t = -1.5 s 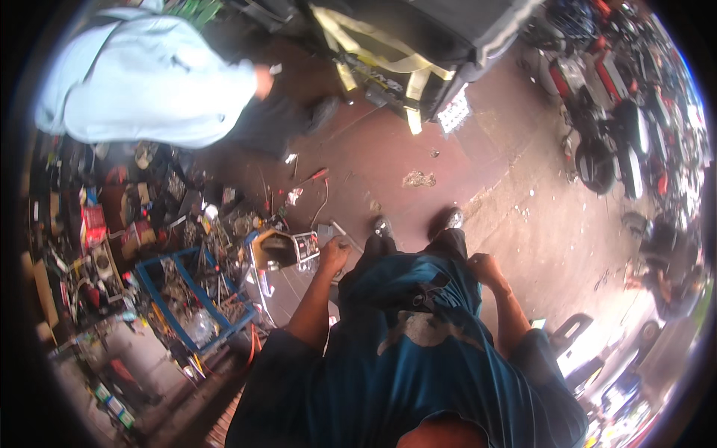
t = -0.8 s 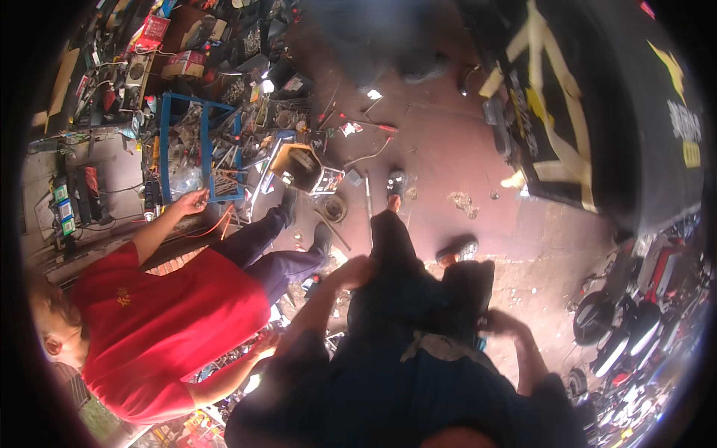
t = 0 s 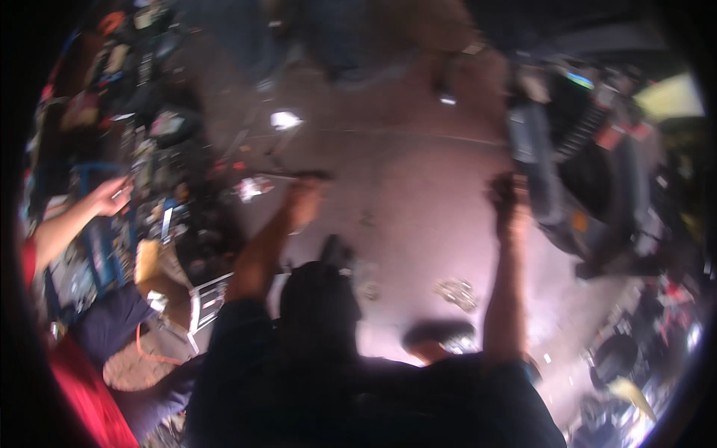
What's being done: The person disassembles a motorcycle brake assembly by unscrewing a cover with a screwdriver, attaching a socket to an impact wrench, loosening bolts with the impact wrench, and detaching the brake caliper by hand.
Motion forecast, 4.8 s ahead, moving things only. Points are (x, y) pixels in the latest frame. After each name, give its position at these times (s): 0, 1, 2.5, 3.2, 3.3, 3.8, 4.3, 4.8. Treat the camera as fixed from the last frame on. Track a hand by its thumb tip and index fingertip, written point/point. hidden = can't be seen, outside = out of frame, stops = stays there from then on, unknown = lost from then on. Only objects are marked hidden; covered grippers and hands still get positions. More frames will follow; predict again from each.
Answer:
red-handled screwdriver: (294, 176) hidden (548, 98) (563, 100) (562, 99) (569, 106) (577, 119) (588, 123)
left hand: (321, 189)/(329, 180) (449, 154)/(458, 141) (616, 61)/(606, 36) (613, 73)/(598, 70) (611, 73)/(599, 70) (616, 92)/(607, 83) (623, 113)/(619, 110) (633, 134)/(646, 122)
right hand: (527, 189)/(512, 177) (543, 146)/(534, 141) (534, 143)/(522, 140) stops

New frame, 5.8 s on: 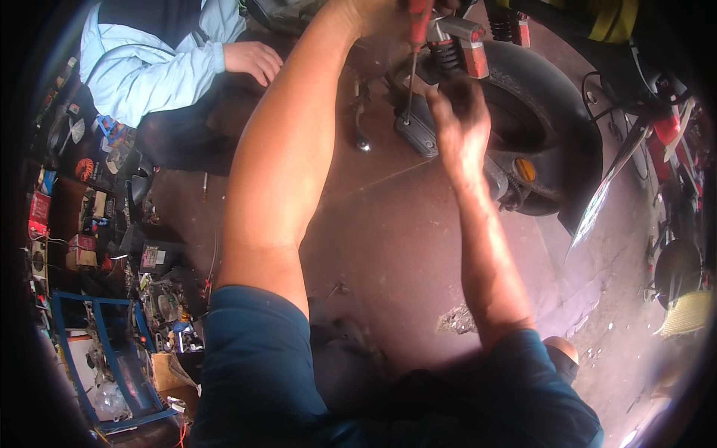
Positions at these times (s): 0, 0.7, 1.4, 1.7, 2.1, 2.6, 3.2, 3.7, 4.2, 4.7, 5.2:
red-handled screwdriver: (416, 54) (417, 81) (416, 78) (417, 77) (416, 72) (415, 71) (413, 70) (409, 90) (412, 61) (428, 58) (404, 42)
right hand: (437, 93)/(449, 84) (408, 15)/(404, 10) (380, 212)/(386, 201) (405, 238)/(405, 238) (403, 263)/(403, 261) (407, 262)/(411, 261) (415, 262)/(414, 261) (414, 263)/(414, 260) (409, 262)/(412, 260) (408, 267)/(411, 263) (400, 258)/(406, 259)

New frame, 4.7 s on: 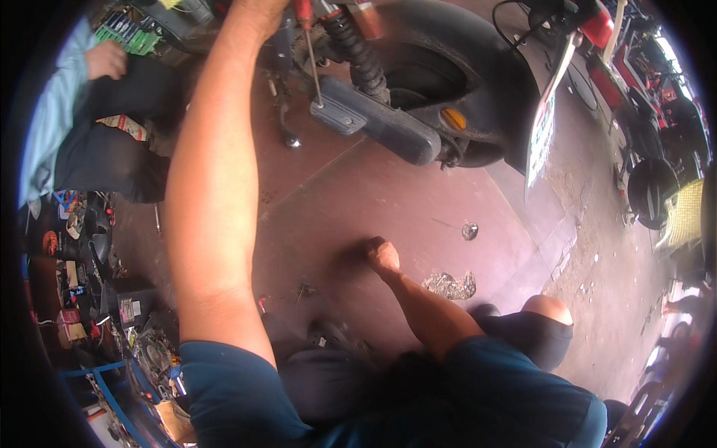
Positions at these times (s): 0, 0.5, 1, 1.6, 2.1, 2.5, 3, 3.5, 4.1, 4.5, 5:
red-handled screwdriver: (307, 31) (283, 23) (227, 7) (272, 16) (288, 31) (282, 43) (299, 56) (315, 54) (345, 39) (341, 90) (339, 83)
right hand: (368, 250)/(371, 245) (357, 243)/(364, 243) (370, 242)/(373, 244) (364, 247)/(367, 243) (363, 238)/(367, 241) (347, 153)/(346, 157) (340, 119)/(338, 125) (338, 123)/(335, 130) (352, 129)/(358, 127) outside outside

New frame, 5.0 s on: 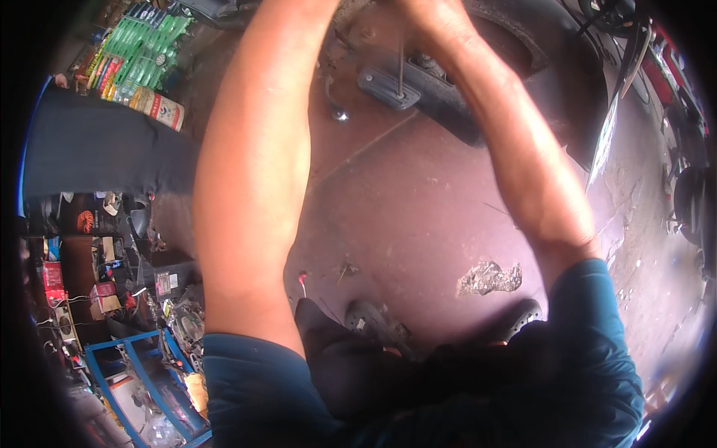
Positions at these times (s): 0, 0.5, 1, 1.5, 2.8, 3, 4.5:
red-handled screwdriver: (401, 56) (386, 55) (292, 142) (307, 220) (287, 351) (287, 351) hidden
left hand: outside outside (214, 150)/(224, 150) (281, 232)/(299, 227) (331, 366)/(321, 363) (293, 365)/(287, 361) unknown
right hand: outside outside (398, 139)/(392, 135) (349, 183)/(347, 173) (370, 241)/(366, 207) (380, 215)/(373, 190) (544, 327)/(530, 297)

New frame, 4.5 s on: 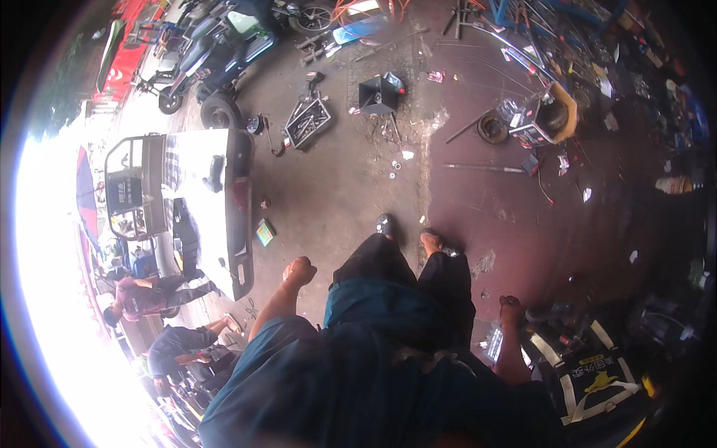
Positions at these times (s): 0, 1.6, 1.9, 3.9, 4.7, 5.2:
black and red screwdriver: hidden hidden hidden (278, 83) (248, 147) (281, 204)
left hand: (311, 267)/(309, 265) (184, 97)/(185, 92) (233, 136)/(231, 137) (237, 136)/(224, 143) (265, 136)/(266, 151) (302, 183)/(308, 200)
right hand: (501, 299)/(506, 299) (383, 103)/(394, 101) (366, 97)/(377, 93) (276, 86)/(281, 86) (232, 150)/(239, 154) (244, 223)/(253, 224)

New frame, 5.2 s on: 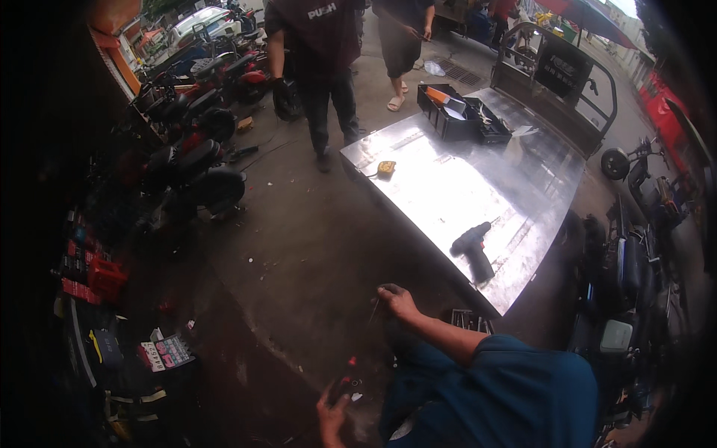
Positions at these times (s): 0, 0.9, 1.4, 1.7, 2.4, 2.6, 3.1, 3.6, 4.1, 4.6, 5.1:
black and red screwdriver: (354, 357) (214, 444) outside outside (165, 425) (167, 416) (167, 405) (167, 406) (167, 406) (165, 400) (174, 401)
left hand: (349, 396)/(337, 381) outside unknown
right hand: (378, 288)/(375, 288) (255, 364)/(264, 370) (203, 383)/(208, 381) (200, 387)/(203, 385) (197, 388)/(198, 388) (194, 391)/(197, 391) (189, 393)/(193, 393) (189, 394)/(192, 394) (189, 394)/(193, 394) (180, 392)/(178, 388) (152, 394)/(153, 393)

